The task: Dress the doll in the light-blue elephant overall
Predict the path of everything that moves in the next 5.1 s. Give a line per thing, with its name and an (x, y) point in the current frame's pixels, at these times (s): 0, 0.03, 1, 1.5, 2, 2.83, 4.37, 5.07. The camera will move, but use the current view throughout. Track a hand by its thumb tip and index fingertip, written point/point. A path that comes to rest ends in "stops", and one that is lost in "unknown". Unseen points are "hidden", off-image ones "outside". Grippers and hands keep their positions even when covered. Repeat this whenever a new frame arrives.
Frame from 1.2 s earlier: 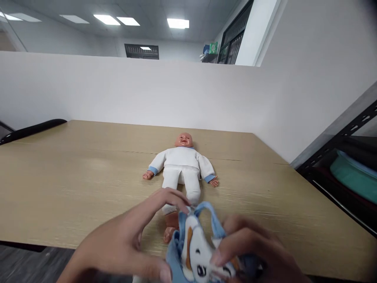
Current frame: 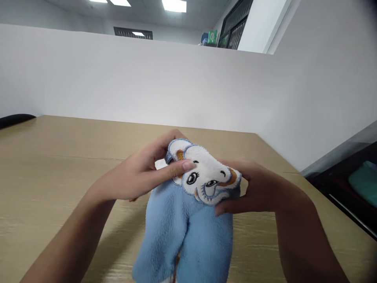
light-blue elephant overall: (190, 211) (190, 210) (183, 209) (183, 207) (182, 207) (193, 212) (196, 211) (178, 268)
left hand: (191, 167)/(188, 159) (190, 169)/(188, 159) (177, 174)/(185, 167) (185, 170)/(189, 165) (182, 178)/(184, 171) (159, 223)/(163, 205) (168, 235)/(172, 231) (158, 264)/(161, 242)
right hand: (218, 215)/(201, 179) (219, 215)/(203, 181) (220, 209)/(212, 195) (208, 223)/(187, 184) unknown

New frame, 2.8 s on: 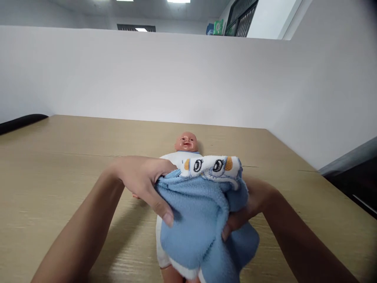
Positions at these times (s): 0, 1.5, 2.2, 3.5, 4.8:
light-blue elephant overall: (205, 214) (210, 215) (188, 270) (184, 271) (183, 249)
left hand: (170, 226)/(172, 205) (181, 241)/(184, 236) (168, 265)/(170, 240) (163, 268)/(168, 256) (156, 233)/(161, 219)
right hand: (230, 248)/(206, 220) (248, 241)/(194, 204) (191, 272)/(191, 272) unknown

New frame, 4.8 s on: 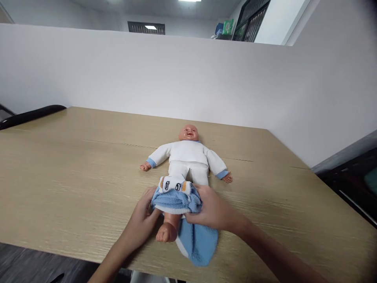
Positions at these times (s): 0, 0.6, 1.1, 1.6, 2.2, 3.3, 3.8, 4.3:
light-blue elephant overall: (186, 212) (191, 206) (196, 205) (198, 205) (199, 206) (203, 208) (199, 201) (199, 199)
left hand: (165, 200)/(168, 192) (178, 186)/(178, 163) (206, 190)/(205, 187) (202, 203)/(200, 198) (200, 206)/(205, 200) (182, 221)/(196, 214) (196, 212)/(197, 209) (198, 206)/(202, 202)
right hand: (185, 215)/(182, 205) (207, 199)/(197, 181) (212, 199)/(200, 185) (219, 200)/(207, 196) (218, 197)/(209, 206) (233, 223)/(206, 208) (233, 213)/(201, 203) (229, 207)/(205, 198)

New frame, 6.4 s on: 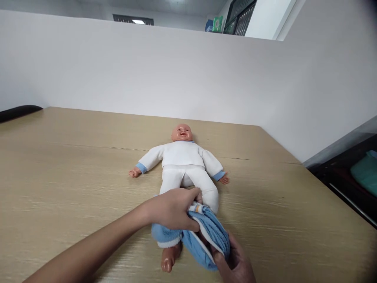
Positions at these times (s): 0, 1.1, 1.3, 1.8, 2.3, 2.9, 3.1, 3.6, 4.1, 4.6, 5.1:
baby doll in white top: (183, 167) (183, 167) (183, 167) (183, 167) (183, 167) (183, 167) (183, 167) (183, 167) (182, 173) stops
light-blue elephant overall: (194, 233) (190, 217) (186, 208) (184, 204) (183, 202) (183, 197) (183, 197) (183, 199) (184, 198) (186, 199) (183, 201)
left hand: (198, 231)/(200, 209) (175, 225)/(174, 203) (173, 196)/(170, 193) (167, 192)/(167, 186) (166, 173)/(165, 175) (167, 167)/(168, 168) (162, 167)/(167, 170) (160, 183)/(163, 179) (161, 174)/(166, 166) (162, 175)/(167, 171) (159, 175)/(163, 171)
right hand: (212, 245)/(209, 232) (215, 220)/(214, 213) (206, 186)/(205, 186) (202, 181)/(199, 183) (206, 175)/(206, 180) (200, 170)/(198, 173) (207, 166)/(200, 166) (206, 195)/(203, 181) (208, 172)/(203, 164) (209, 174)/(201, 170) (210, 177)/(208, 171)

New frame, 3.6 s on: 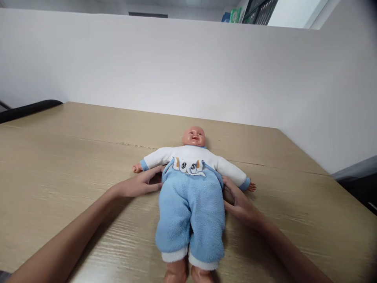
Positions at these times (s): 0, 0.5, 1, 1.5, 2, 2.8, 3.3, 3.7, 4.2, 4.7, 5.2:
light-blue elephant overall: (191, 204) (192, 204) (195, 205) (191, 207) (189, 207) (190, 207) (190, 213) (191, 204) (192, 198) stops
left hand: (168, 185)/(171, 181) (169, 175)/(174, 167) (171, 177)/(175, 172) (167, 177)/(172, 172) (172, 166)/(169, 171) (173, 168)/(175, 162) (171, 171)/(169, 174) (174, 165)/(171, 169) (173, 161)/(176, 161) (175, 160)/(176, 163) (175, 159)/(171, 165)
right hand: (216, 202)/(214, 187) (220, 178)/(214, 169) (220, 180)/(212, 174) (222, 183)/(220, 177) (215, 176)/(215, 178) (219, 175)/(216, 171) (219, 180)/(219, 186) (216, 173)/(217, 176) (217, 170)/(212, 166) (217, 167)/(214, 170) (219, 166)/(220, 174)

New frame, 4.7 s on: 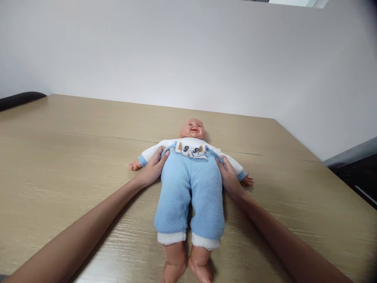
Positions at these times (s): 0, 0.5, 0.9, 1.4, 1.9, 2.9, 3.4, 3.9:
left hand: (172, 151)/(173, 155) (171, 150)/(168, 156) (171, 149)/(169, 152) (166, 149)/(165, 148) (163, 148)/(164, 150) (154, 151)/(156, 149) (158, 141)/(159, 147) (165, 141)/(162, 143)
right hand: (215, 157)/(212, 160) (217, 156)/(218, 164) (211, 139)/(212, 149) (187, 140)/(187, 135) (157, 147)/(157, 150) (172, 141)/(161, 139) (167, 147)/(175, 147) (173, 144)/(186, 142)

